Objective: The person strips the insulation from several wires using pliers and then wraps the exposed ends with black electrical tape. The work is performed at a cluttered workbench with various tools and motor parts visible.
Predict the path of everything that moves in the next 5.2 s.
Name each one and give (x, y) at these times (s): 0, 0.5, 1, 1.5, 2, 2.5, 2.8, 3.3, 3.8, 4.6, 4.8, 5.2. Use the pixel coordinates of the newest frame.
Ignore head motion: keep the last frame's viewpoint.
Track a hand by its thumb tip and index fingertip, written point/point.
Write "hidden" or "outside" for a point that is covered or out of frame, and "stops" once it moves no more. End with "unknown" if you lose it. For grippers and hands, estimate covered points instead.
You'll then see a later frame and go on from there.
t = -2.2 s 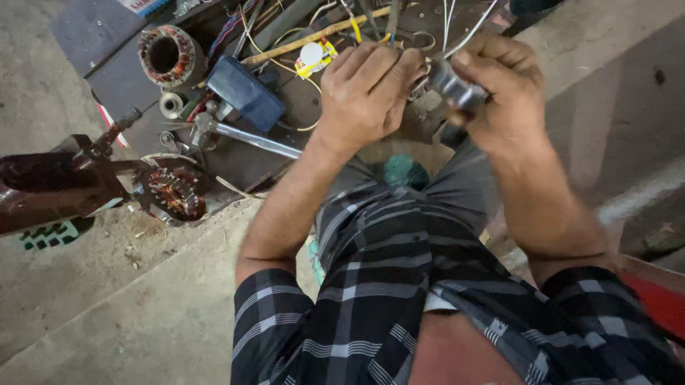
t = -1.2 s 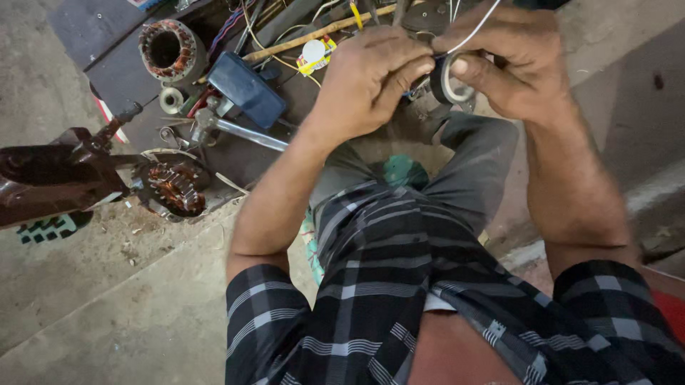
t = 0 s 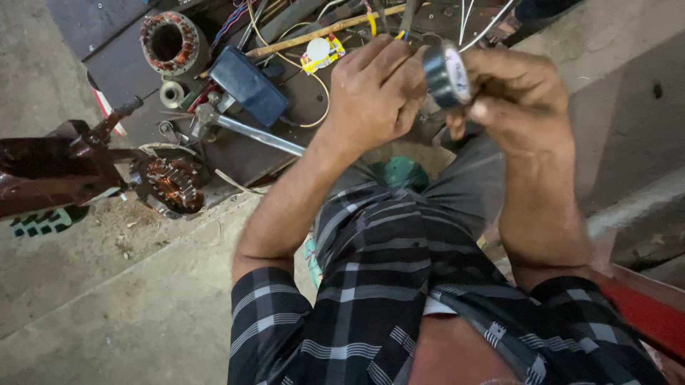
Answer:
black electrical tape roll: (446, 75) (465, 73) (478, 78) (443, 63) (462, 71) (476, 136) (483, 107) (492, 98) (465, 116) (451, 122) (447, 134) (445, 120)
single white wire: (489, 27) (510, 23) (502, 23) outside outside (483, 32) (483, 32) (483, 32) (483, 32) (483, 32) (483, 32) hidden
left hand: (428, 87)/(427, 54) (441, 77)/(441, 55) (430, 78)/(435, 47) (434, 68)/(431, 47) (434, 46)/(446, 19) (433, 57)/(448, 33) (449, 56)/(445, 25) (433, 80)/(419, 21) (455, 121)/(458, 92) (433, 125)/(429, 107) (427, 117)/(426, 107) (405, 92)/(406, 63)
right hand: (479, 98)/(465, 59) (485, 50)/(460, 41) (500, 54)/(471, 52) (463, 33)/(459, 11) (468, 50)/(452, 47) (469, 124)/(452, 117) (491, 91)/(473, 87) (496, 89)/(492, 65) (472, 98)/(477, 79) (449, 111)/(457, 94) (442, 121)/(452, 105) (448, 96)/(448, 86)

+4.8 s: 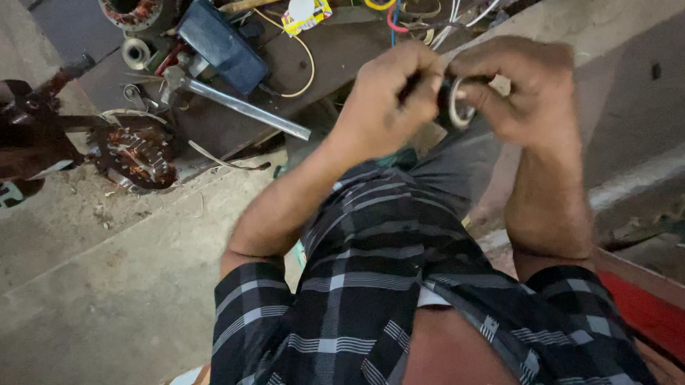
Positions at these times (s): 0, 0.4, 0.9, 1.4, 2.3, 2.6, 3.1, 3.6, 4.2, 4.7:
black electrical tape roll: (457, 102) (456, 85) (466, 51) (482, 30) (413, 49) (418, 52) (433, 82) stops
pair of white wires: (448, 24) (448, 24) (448, 24) (448, 24) (459, 26) (457, 25) (462, 34) stops
blue wire: (395, 24) (395, 24) hidden hidden hidden (391, 53) (384, 25) (385, 19) (390, 25) hidden
left hand: (436, 81)/(436, 69) (414, 50)/(418, 14) (391, 36)/outside (391, 48)/outside (399, 62)/(397, 3) (396, 59)/(399, 24) (390, 73)/(412, 58) (414, 64)/(412, 43) (400, 62)/(408, 53) (406, 72)/(419, 46)
right hand: (452, 87)/(464, 69) (462, 58)/(464, 44) (476, 35)/(481, 16) (495, 15)/outside (421, 32)/(421, 19) (419, 34)/(422, 18) (432, 64)/(427, 45) (432, 66)/(431, 48) (434, 68)/(444, 38) (434, 71)/(443, 27)

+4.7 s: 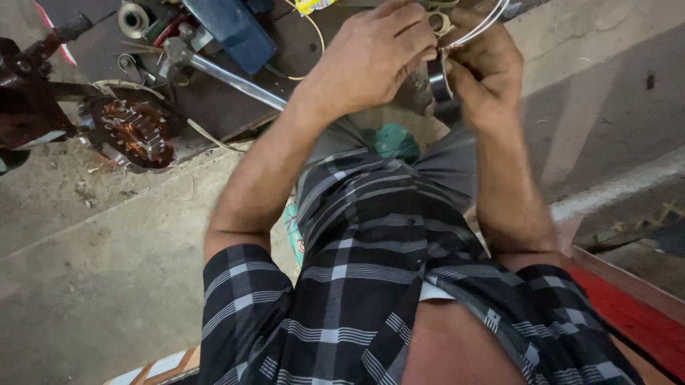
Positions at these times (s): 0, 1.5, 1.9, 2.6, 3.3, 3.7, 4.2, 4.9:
black electrical tape roll: (440, 77) (436, 30) (461, 44) (433, 22) (463, 51) outside (480, 51) (464, 52)
pair of white wires: (482, 27) (485, 15) (496, 11) (492, 11) (489, 2) outside outside (491, 0)
left hand: (419, 60)/(435, 34) (410, 65)/(425, 34) (441, 46)/(439, 30) (421, 55)/(434, 31) (430, 40)/(435, 14) (424, 47)/(419, 31) (437, 38)/(449, 6) (433, 42)/(434, 21)
right hand: (446, 62)/(459, 15) (436, 69)/(440, 61) (478, 27)/(463, 4) (445, 46)/(457, 28) (470, 27)/(460, 23) (446, 20)/(451, 7) (486, 28)/(464, 24) (471, 27)/(452, 9)

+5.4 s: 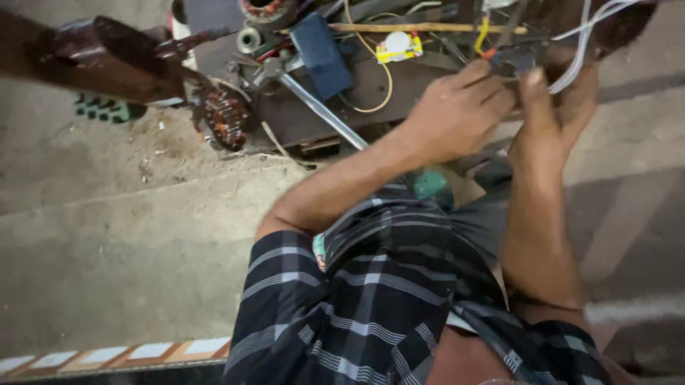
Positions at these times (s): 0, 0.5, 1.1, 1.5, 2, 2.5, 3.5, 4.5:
black electrical tape roll: (519, 66) (537, 128) (518, 112) (518, 135) (521, 143) (517, 96) hidden (565, 108)
pair of white wires: (574, 66) (574, 78) (557, 87) (545, 102) (544, 105) (544, 100) (537, 99) (538, 82)
blue wire: (496, 60) (493, 64) (491, 68) (498, 72) (489, 84) (489, 77) (491, 82) (501, 88)
left hand: (500, 114)/(505, 95) (497, 109)/(514, 86) (504, 126)/(505, 111) (505, 121)/(506, 104) (498, 127)/(515, 108) (489, 133)/(501, 118) (494, 131)/(503, 119) (515, 137)/(518, 125)
right hand: (535, 84)/(549, 62) (553, 105)/(538, 95) (541, 84)/(520, 81) (525, 122)/(523, 107) (540, 132)/(544, 121) (528, 123)/(561, 113) (532, 119)/(544, 90) (562, 139)/(563, 121)

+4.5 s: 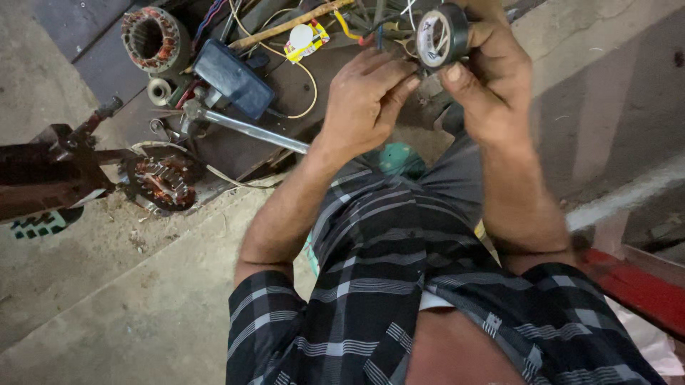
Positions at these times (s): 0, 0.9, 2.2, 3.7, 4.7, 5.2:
black electrical tape roll: (442, 36) (446, 10) (418, 103) (402, 60) (411, 78) (415, 82)
pair of white wires: (412, 15) (417, 32) (430, 42) (428, 32) (424, 34) (423, 35)
left hand: (416, 82)/(413, 69) (425, 79)/(419, 67) (406, 80)/(416, 31) (405, 79)/(385, 20) (397, 71)/(398, 50) (392, 74)/(386, 44)
right hand: (450, 72)/(449, 49) (439, 19)/(454, 30) (424, 86)/(418, 76) (410, 52)/(416, 40) (426, 47)/(421, 43) (419, 82)/(400, 60)

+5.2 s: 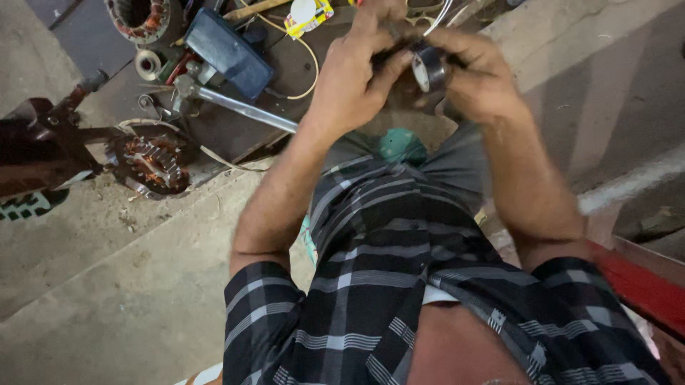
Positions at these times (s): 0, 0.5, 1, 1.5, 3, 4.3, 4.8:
black electrical tape roll: (428, 67) (438, 71) (431, 67) (431, 51) (404, 35) (421, 67) (408, 37)
blue wire: hidden (360, 14) (369, 17) (369, 12) (368, 40) (361, 31) (359, 35)
left hand: (406, 58)/(401, 25) (399, 57)/(397, 37) (402, 78)/(404, 42) (405, 68)/(409, 41) (406, 50)/(406, 33) (404, 62)/(407, 35) (393, 40)/(405, 31)
right hand: (433, 68)/(414, 43) (440, 50)/(428, 44) (453, 46)/(434, 57) (449, 39)/(436, 37) (436, 42)/(441, 30) (438, 33)/(431, 32) (429, 49)/(435, 33)

